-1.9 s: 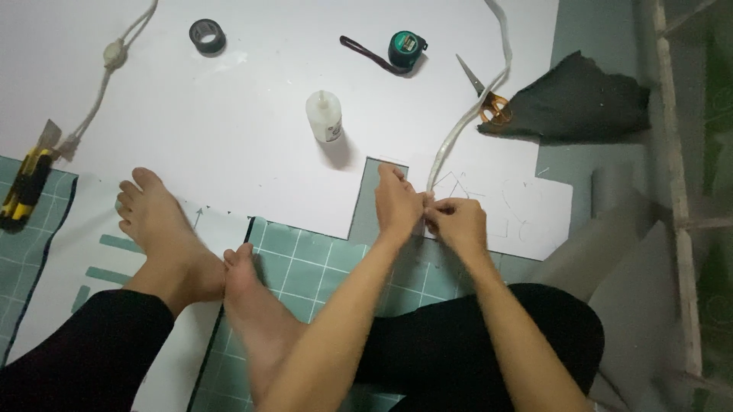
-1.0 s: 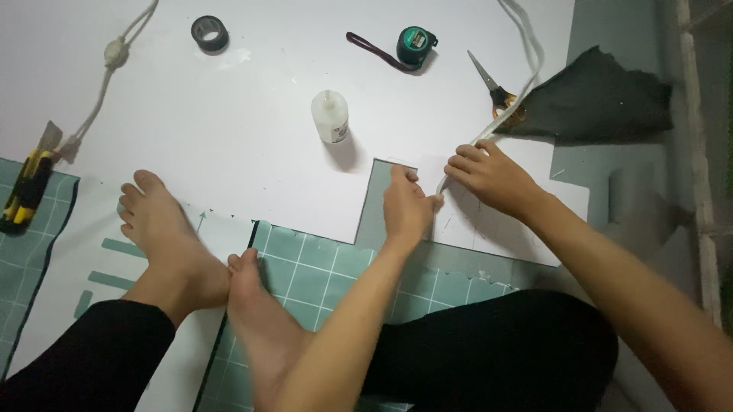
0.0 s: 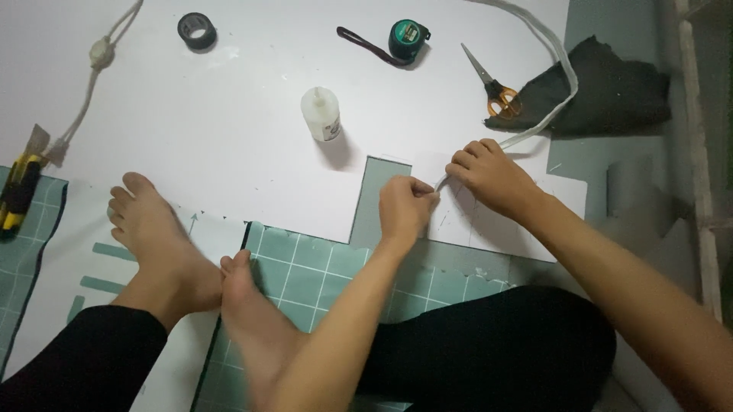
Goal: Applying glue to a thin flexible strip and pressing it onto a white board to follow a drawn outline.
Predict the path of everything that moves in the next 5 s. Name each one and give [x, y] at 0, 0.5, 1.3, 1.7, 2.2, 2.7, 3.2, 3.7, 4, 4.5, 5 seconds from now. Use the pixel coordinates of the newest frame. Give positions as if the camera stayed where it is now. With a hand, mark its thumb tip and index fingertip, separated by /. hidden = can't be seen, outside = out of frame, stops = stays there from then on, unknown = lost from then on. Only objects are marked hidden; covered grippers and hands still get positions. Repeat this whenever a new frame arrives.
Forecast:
long white flexible strip: [573, 94] [569, 98] [601, 121] [604, 117] [605, 117] [609, 117] [611, 114] [601, 118] stops
left hand: [433, 199]/[427, 195] [433, 198]/[428, 195] [435, 196]/[428, 193] [437, 197]/[427, 193] [437, 217]/[426, 201] stops
right hand: [463, 175]/[454, 172] [451, 184]/[445, 181] [449, 190]/[444, 186] [449, 190]/[445, 184] [451, 189]/[443, 184] [453, 195]/[444, 187] [460, 194]/[445, 187] [460, 190]/[446, 185] [456, 188]/[448, 188] [466, 193]/[453, 190] [469, 196]/[451, 190]

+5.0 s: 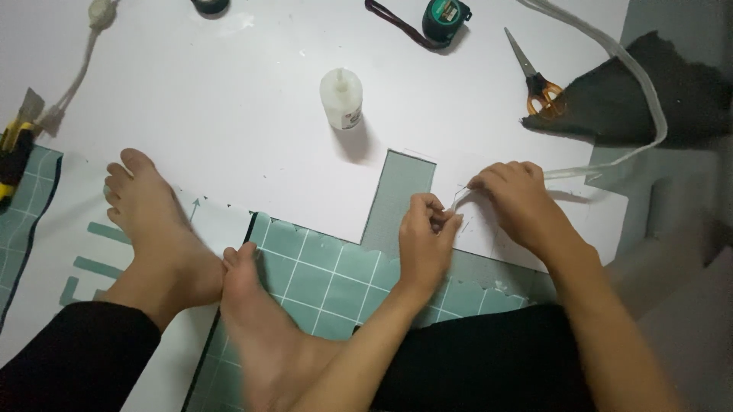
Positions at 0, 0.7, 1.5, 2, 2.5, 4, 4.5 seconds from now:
long white flexible strip: [662, 130] [658, 124] [665, 129] [663, 121] [663, 119] stops
left hand: [459, 218]/[444, 209] [461, 216]/[443, 207] [465, 216]/[451, 213] [468, 223]/[450, 212] [474, 224]/[458, 201] [473, 221]/[443, 195] [465, 217]/[445, 203]
right hand: [493, 198]/[473, 189] [484, 183]/[467, 180] [504, 202]/[481, 201] [499, 200]/[488, 192] [503, 194]/[492, 190] [499, 189]/[491, 187] [482, 187]/[473, 184]

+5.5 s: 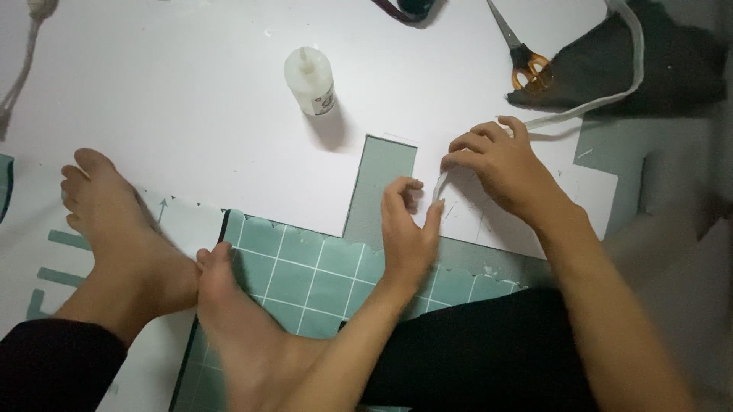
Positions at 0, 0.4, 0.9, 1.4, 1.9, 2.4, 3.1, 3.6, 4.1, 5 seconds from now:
long white flexible strip: [633, 88] [633, 89] [630, 90] [631, 92] [636, 92] [630, 92] [627, 98] [616, 76] [596, 50] [573, 63]
left hand: [440, 202]/[414, 181] [441, 203]/[421, 189] [436, 200]/[420, 191] [440, 202]/[439, 196] [436, 196]/[414, 169] [424, 181]/[412, 156] [418, 185]/[411, 163] [434, 193]/[427, 164] [433, 197]/[437, 175] [425, 181]/[422, 181]
right hand: [476, 167]/[451, 168] [473, 161]/[450, 167] [453, 155]/[442, 160] [456, 154]/[442, 160] [459, 156]/[442, 161] [457, 157]/[441, 161] [472, 147]/[484, 127] [437, 151]/[445, 131] [429, 148]/[434, 130] [290, 123]/[310, 82]

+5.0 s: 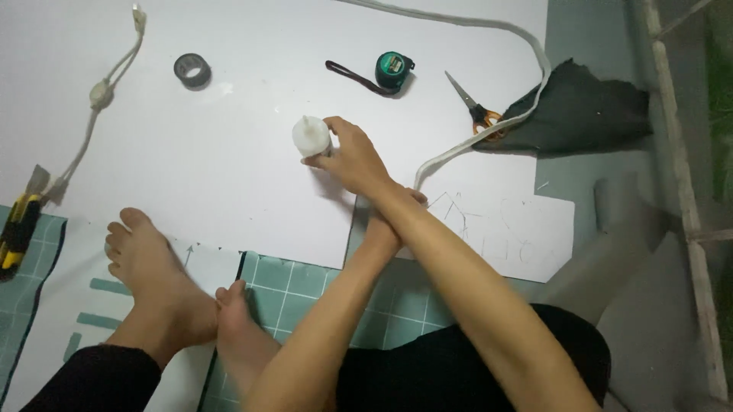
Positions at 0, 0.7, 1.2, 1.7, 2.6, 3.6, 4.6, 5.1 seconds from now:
long white flexible strip: [535, 105] [547, 106] [549, 103] [551, 102] [551, 102] [555, 98] [593, 115] [615, 126]
translucent glue bottle: [313, 137] [490, 208] [478, 217] [478, 219] [488, 211] [326, 140] stops
left hand: [420, 209]/[418, 209] [427, 221]/[431, 197] [429, 221]/[432, 196] [430, 221]/[433, 195] [430, 219]/[433, 194] [421, 216]/[420, 216] [432, 221]/[417, 196] [433, 218]/[425, 207]
right hand: [302, 163]/[319, 130] [484, 226]/[495, 187] [477, 238]/[485, 199] [477, 236]/[485, 200] [482, 223]/[496, 192] [320, 166]/[329, 124] [452, 176]/[445, 177] [470, 182]/[459, 185]

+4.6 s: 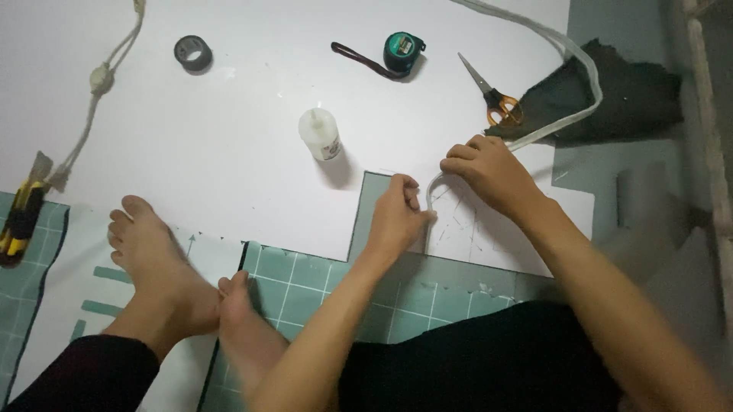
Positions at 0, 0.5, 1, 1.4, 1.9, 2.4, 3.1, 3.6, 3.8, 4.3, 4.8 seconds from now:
long white flexible strip: [598, 103] [621, 114] [617, 130] [621, 131] [621, 131] [616, 125] [617, 127] [616, 121] stops
left hand: [431, 215]/[416, 190] [433, 212]/[425, 201] [430, 213]/[429, 209] [432, 214]/[431, 213] [434, 212]/[429, 213] [431, 210]/[432, 204] [433, 206]/[436, 203] [432, 209]/[435, 205] [431, 206]/[437, 204] [431, 208]/[427, 194] [431, 207]/[427, 197]
right hand: [452, 169]/[444, 170] [470, 175]/[459, 178] [469, 188]/[456, 183] [454, 194]/[446, 188] [448, 200]/[445, 191] [450, 199]/[443, 191] [452, 192]/[443, 191] stops

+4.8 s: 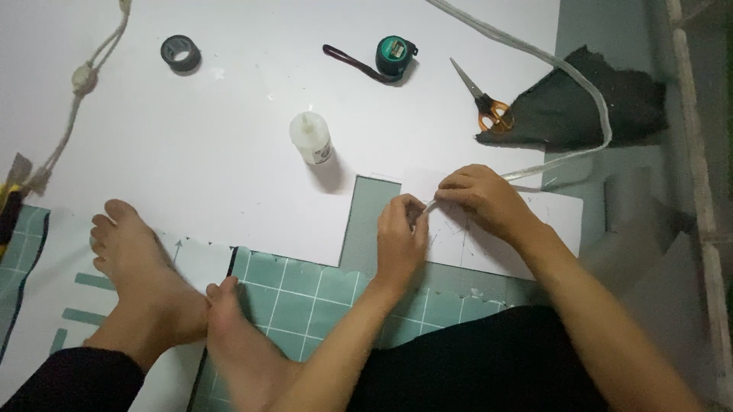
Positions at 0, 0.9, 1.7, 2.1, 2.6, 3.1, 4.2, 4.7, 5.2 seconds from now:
right hand: [447, 197]/[438, 198] [450, 192]/[433, 189] [458, 185]/[448, 179] [455, 182]/[449, 180] [449, 181]/[448, 176] [451, 183]/[450, 179] [458, 184]/[448, 181] [464, 187]/[450, 189] [463, 184]/[452, 190]

